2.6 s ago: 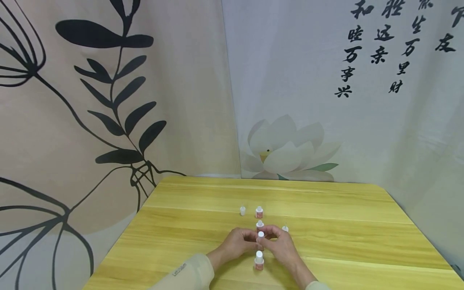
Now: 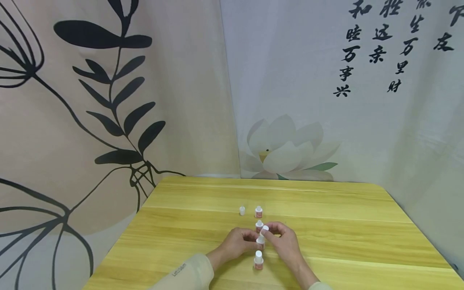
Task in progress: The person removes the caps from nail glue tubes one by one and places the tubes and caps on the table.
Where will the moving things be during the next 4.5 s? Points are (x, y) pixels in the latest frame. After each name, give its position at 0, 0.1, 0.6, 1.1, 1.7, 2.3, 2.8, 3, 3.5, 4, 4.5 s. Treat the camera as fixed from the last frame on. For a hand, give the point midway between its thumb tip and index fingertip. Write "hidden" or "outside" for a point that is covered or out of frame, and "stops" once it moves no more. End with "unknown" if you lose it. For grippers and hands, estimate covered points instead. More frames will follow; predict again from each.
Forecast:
white nail glue brush cap: (265, 230) (265, 230) (268, 229) (269, 229) (271, 229) (273, 229) stops
right hand: (258, 228) (258, 228) (261, 226) (263, 226) (265, 226) (267, 226) (270, 225) stops

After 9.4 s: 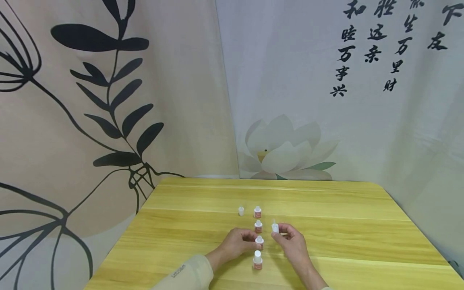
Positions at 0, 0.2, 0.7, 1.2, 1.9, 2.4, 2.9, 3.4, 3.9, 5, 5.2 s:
white nail glue brush cap: (276, 228) (275, 228) (276, 228) (276, 228) (279, 232) (283, 236) (283, 242) (283, 244) stops
right hand: (269, 229) (268, 229) (268, 229) (269, 229) (272, 234) (276, 239) (277, 246) stops

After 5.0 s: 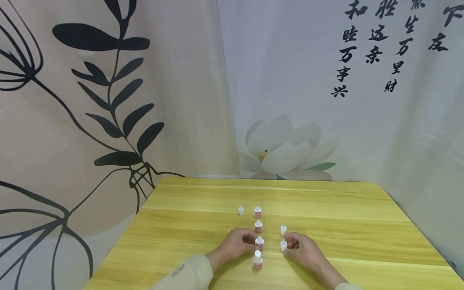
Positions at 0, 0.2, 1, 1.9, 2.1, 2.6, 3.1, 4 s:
left hand: (255, 245) (255, 245) (244, 240) (252, 258) (254, 260) stops
right hand: (279, 247) (279, 247) (287, 242) (262, 243) (255, 248) (250, 254) stops

